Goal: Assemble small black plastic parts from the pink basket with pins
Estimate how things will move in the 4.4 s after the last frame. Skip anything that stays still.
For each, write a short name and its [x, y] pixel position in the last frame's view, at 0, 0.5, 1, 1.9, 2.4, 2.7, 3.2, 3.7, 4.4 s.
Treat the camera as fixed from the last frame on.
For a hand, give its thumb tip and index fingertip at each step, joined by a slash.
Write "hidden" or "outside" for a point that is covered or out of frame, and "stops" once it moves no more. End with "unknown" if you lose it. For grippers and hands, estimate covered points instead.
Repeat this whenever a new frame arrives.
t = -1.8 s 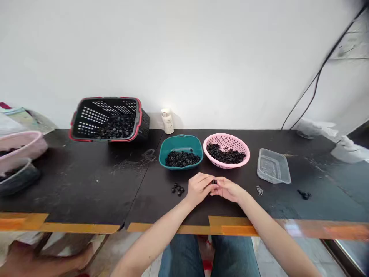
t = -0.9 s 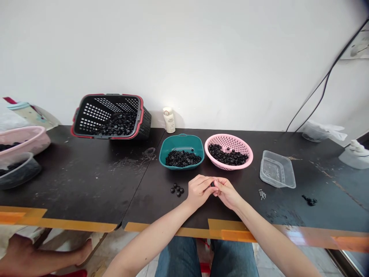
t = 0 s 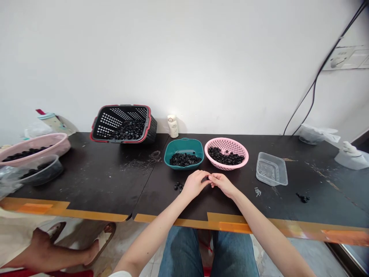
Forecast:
round black plastic assembly: [206, 178] [194, 189] hidden hidden hidden hidden hidden hidden hidden
small black plastic base piece: hidden hidden hidden hidden [187, 152] [216, 184] [200, 176] [206, 174] [210, 174]
thin metal pin: hidden hidden hidden hidden hidden hidden [252, 185] [212, 175] [211, 172]
left hand: [211, 182]/[211, 177] [196, 190]/[197, 188] [181, 190]/[183, 186] [177, 160]/[178, 159] [189, 156]/[189, 151] [218, 184]/[217, 185] [202, 178]/[202, 177] [204, 168]/[208, 178] [209, 170]/[211, 174]
right hand: [210, 177]/[210, 182] [200, 190]/[199, 193] [248, 196]/[243, 195] [255, 201]/[252, 197] [262, 197]/[259, 192] [263, 187]/[263, 188] [251, 183]/[253, 186] [211, 173]/[211, 173] [214, 173]/[213, 172]

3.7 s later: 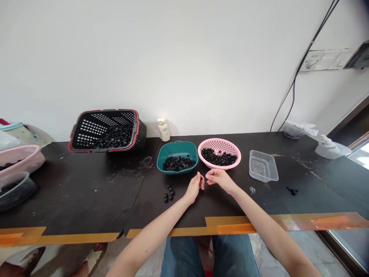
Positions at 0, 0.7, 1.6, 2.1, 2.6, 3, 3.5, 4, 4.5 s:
round black plastic cap: hidden hidden hidden hidden [205, 156] [208, 163] [201, 174] stops
left hand: [199, 173]/[204, 182] [204, 174]/[206, 178] [207, 177]/[207, 179] [204, 176]/[206, 175] [202, 175]/[207, 178] [199, 173]/[201, 176] [200, 178]/[200, 175] stops
right hand: [206, 177]/[206, 177] [209, 176]/[208, 175] [208, 179]/[212, 176] [211, 153]/[210, 153] [206, 158]/[204, 156] [209, 165]/[207, 159] [204, 176]/[204, 171] stops

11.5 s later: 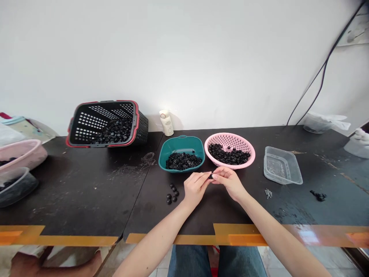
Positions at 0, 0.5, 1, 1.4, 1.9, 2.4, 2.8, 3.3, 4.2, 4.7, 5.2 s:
round black plastic cap: [211, 176] [210, 175] [211, 176] [209, 177] [208, 179] [208, 180] [205, 184] [201, 188] [181, 193] stops
left hand: [210, 180]/[211, 173] [209, 178]/[211, 173] [210, 179]/[212, 174] [212, 179]/[215, 170] [210, 180]/[215, 172] [210, 181]/[216, 174] [208, 176]/[212, 170] [202, 190]/[200, 188] [177, 165]/[176, 162] [225, 182]/[223, 186] [221, 182]/[218, 182]
right hand: [213, 177]/[215, 174] [213, 175]/[215, 172] [214, 176]/[223, 177] [213, 179]/[222, 176] [209, 186]/[217, 177] [210, 185]/[220, 182] [208, 180]/[212, 174] [205, 188]/[203, 186] [235, 183]/[229, 182] [272, 193]/[269, 190] [264, 190]/[265, 192]

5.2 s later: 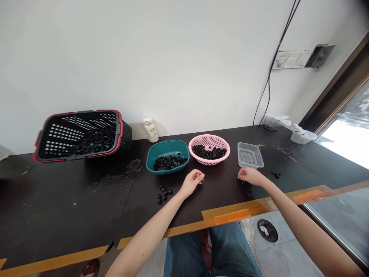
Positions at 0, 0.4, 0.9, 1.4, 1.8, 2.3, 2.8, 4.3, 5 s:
small black plastic base piece: [202, 177] [199, 176] [195, 173] [196, 175] stops
thin metal pin: [242, 181] [205, 170] [199, 168] [198, 173] stops
left hand: [204, 175]/[202, 177] [203, 175]/[198, 174] [193, 169]/[197, 176] [194, 169]/[198, 178] stops
right hand: [240, 178]/[241, 179] [206, 169]/[205, 169] [203, 169]/[201, 167] [201, 173]/[200, 174] [202, 175]/[202, 175] stops

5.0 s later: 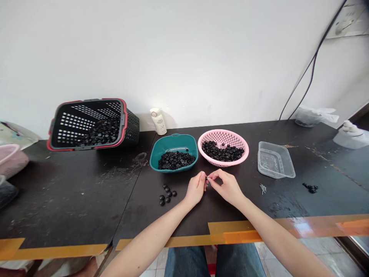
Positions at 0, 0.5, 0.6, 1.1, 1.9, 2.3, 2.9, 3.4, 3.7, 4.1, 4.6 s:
small black plastic base piece: [206, 179] [206, 179] [206, 179] [206, 179] [207, 177] [204, 172] stops
round black plastic cap: hidden hidden hidden hidden hidden hidden hidden [209, 145] [206, 167] [206, 171] [205, 170]
left hand: [204, 174]/[207, 184] [204, 174]/[207, 183] [204, 174]/[207, 183] [204, 174]/[207, 183] [210, 178]/[207, 177] [205, 174]/[204, 172] [200, 171]/[204, 172] [203, 173]/[204, 172] [204, 177]/[201, 174] [206, 179]/[205, 173] [205, 178]/[204, 173]
right hand: [211, 179]/[213, 181] [210, 180]/[210, 179] [210, 179]/[210, 176] [211, 180]/[207, 179] [213, 177]/[209, 178] [211, 168]/[209, 165] [207, 151]/[207, 154] [208, 147]/[207, 149] [210, 168]/[208, 163] [208, 171]/[208, 169] [209, 172]/[208, 169]

